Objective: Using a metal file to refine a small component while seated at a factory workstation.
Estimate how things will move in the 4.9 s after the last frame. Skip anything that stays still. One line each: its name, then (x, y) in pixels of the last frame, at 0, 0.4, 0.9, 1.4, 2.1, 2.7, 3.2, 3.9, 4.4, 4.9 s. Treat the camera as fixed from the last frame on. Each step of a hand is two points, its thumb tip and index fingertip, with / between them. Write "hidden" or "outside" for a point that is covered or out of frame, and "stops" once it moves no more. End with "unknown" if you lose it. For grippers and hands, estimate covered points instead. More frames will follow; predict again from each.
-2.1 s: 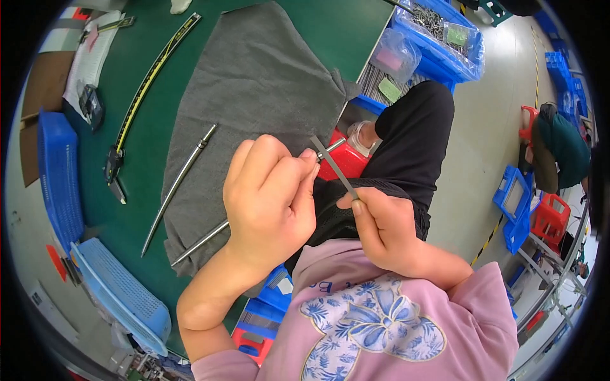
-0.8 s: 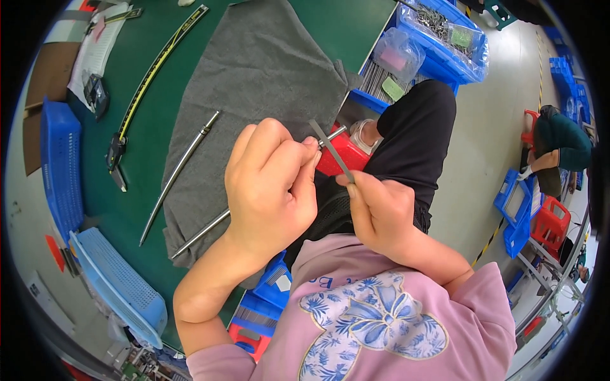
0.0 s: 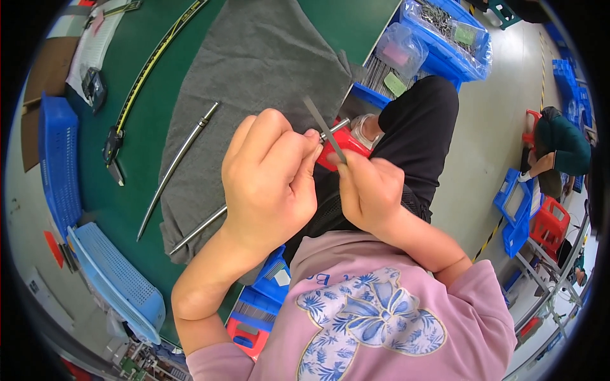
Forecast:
flat metal file: (325, 130) (329, 135) (328, 129) (323, 120) (334, 128) (331, 123) (338, 135) (331, 126) (333, 132) (416, 128)
right hand: (332, 164)/(336, 150) (343, 165)/(337, 151) (352, 171)/(349, 157) (360, 175)/(354, 164) (338, 164)/(342, 148) (351, 161)/(347, 145) (348, 172)/(352, 157) (353, 170)/(353, 152) (343, 166)/(343, 143) (384, 164)/(380, 153)

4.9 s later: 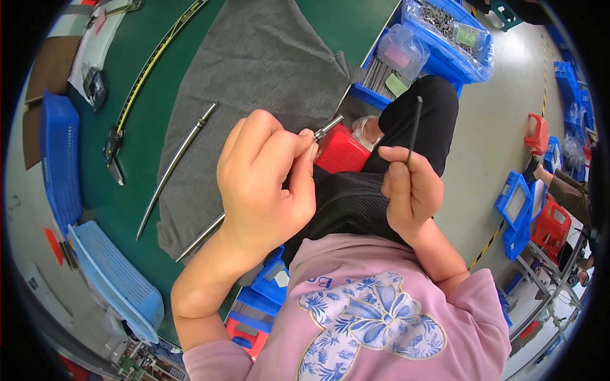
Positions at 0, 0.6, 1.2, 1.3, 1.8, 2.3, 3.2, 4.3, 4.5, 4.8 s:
flat metal file: (416, 130) (353, 105) (352, 109) (352, 107) (345, 109) (328, 140) (316, 126) (317, 123) (332, 142) (329, 138)
steel shaft with collar: (257, 186) (261, 187) (259, 191) (259, 192) (263, 195) stops
left hand: (304, 144)/(302, 146) (302, 157)/(301, 154) (303, 164)/(304, 159) (304, 168)/(306, 158) (307, 163)/(308, 155) unknown
right hand: (384, 165)/(379, 154) (335, 132)/(340, 135) (334, 136)/(337, 140) (334, 135)/(338, 138) (370, 149)/(363, 147) (357, 174)/(344, 173) (351, 172)/(349, 165) (335, 167)/(335, 151) stops

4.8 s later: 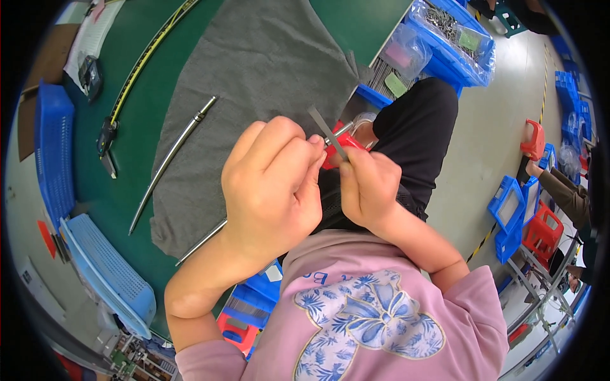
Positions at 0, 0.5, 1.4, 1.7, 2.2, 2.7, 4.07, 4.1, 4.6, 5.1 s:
flat metal file: (329, 134) (334, 142) (335, 137) (336, 139) (326, 130) (308, 112) (311, 118) (316, 121) (309, 115) (381, 111)
right hand: (331, 162)/(335, 153) (329, 160)/(334, 154) (350, 174)/(354, 168) (357, 175)/(356, 167) (339, 166)/(343, 156) (339, 159)/(338, 153) (343, 158)/(341, 152) (348, 162)/(346, 158) (349, 166)/(352, 163) (381, 160)/(369, 163)

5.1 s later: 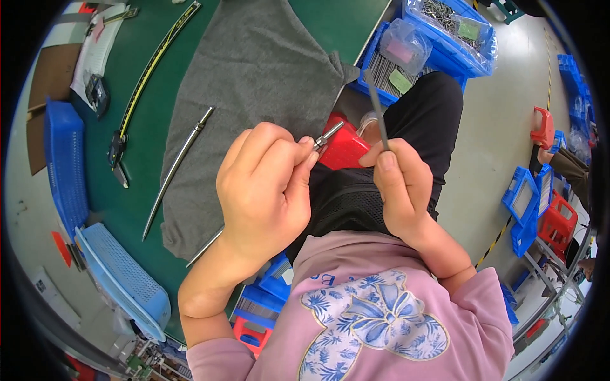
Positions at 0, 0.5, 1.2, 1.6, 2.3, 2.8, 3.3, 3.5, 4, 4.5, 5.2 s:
flat metal file: (377, 110) (346, 98) (337, 79) (289, 107) (527, 21) (521, 59) (507, 54) (503, 52) (366, 31) (302, 58) (326, 36)
steel shaft with collar: (263, 192) (264, 195) (221, 204) (108, 288) (216, 229) (220, 264) (217, 262) (215, 266) (226, 200) (213, 178) (205, 174)
gray cloth: (253, 101) (253, 101) (253, 101) (253, 101) (253, 101) (253, 101) (253, 101) (253, 101) (253, 101) (238, 107) (240, 104)
left hand: (308, 154)/(303, 156) (307, 159)/(300, 157) (232, 203)/(216, 198) unknown
right hand: (381, 158)/(369, 162) (348, 147)/(346, 147) (325, 149)/(326, 151) (302, 169)/(296, 162) (469, 116)/(442, 107) (447, 157)/(425, 145) (438, 154)/(419, 144) (434, 155)/(415, 145) (353, 77)/(352, 67) (313, 87)/(321, 77) (322, 70)/(331, 64)

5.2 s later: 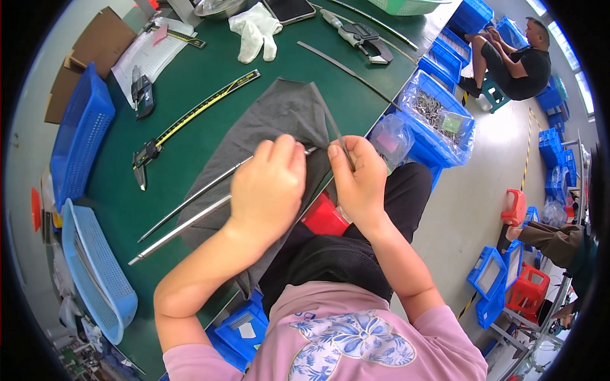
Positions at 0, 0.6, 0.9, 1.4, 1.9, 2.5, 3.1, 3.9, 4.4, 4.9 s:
flat metal file: (335, 127) (302, 124) (313, 115) (378, 156) (381, 168) (379, 167) (379, 170) (349, 152) (349, 138) (349, 145)
steel shaft with collar: (223, 202) (236, 206) (228, 203) (246, 256) (244, 269) (246, 269) (243, 273) (185, 251) (159, 304) (167, 284)
gray cloth: (261, 159) (261, 167) (262, 165) (268, 185) (268, 185) (268, 185) (268, 185) (268, 185) (264, 186) (263, 182)
left hand: (288, 167)/(297, 143) (301, 166)/(302, 154) (296, 169)/(297, 153) (300, 235)/(326, 214) (298, 244)/(324, 225) (298, 248)/(323, 226) (295, 251)/(324, 229) (225, 228)/(227, 211) (188, 274)/(187, 266) (201, 258)/(199, 249)
right hand: (326, 151)/(332, 147) (315, 139)/(319, 139) (322, 140)/(328, 134) (355, 208)/(354, 209) (362, 223)/(356, 222) (360, 226)/(356, 222) (359, 229)/(354, 225) (340, 185)/(338, 175) (344, 159)/(343, 148) (342, 158)/(340, 146)

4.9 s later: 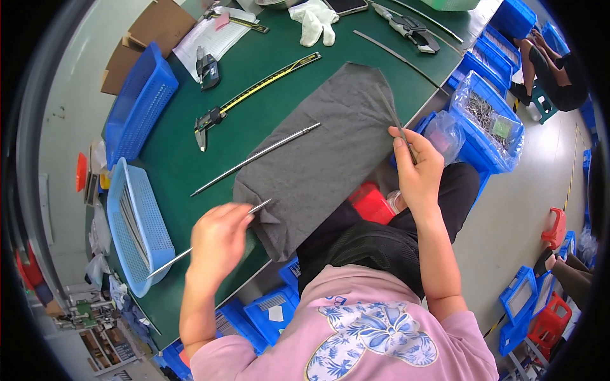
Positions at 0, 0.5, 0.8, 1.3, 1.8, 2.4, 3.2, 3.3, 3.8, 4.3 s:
flat metal file: (400, 129) (347, 158) (344, 162) (382, 156) (385, 130) (386, 131) (375, 165) (375, 164) (380, 175) (379, 173)
steel shaft with collar: (209, 239) (160, 181) (230, 164) (254, 182) (298, 185) (306, 184) (308, 189) stops
gray cloth: (317, 156) (333, 133) stops
left hand: (248, 219)/(248, 211) (46, 160)/(51, 133) (115, 125)/(118, 111) (138, 164)/(146, 142) (208, 209)/(228, 204) (356, 177)/(359, 166) (363, 181)/(363, 173) stops
right hand: (394, 139)/(392, 129) (355, 193)/(344, 189) (350, 199)/(337, 205) (365, 200)/(363, 204) (380, 158)/(374, 167) (389, 163)/(384, 168) (382, 197)/(375, 197) (381, 195)/(375, 194) (379, 199)/(376, 195) (379, 201)/(374, 196)

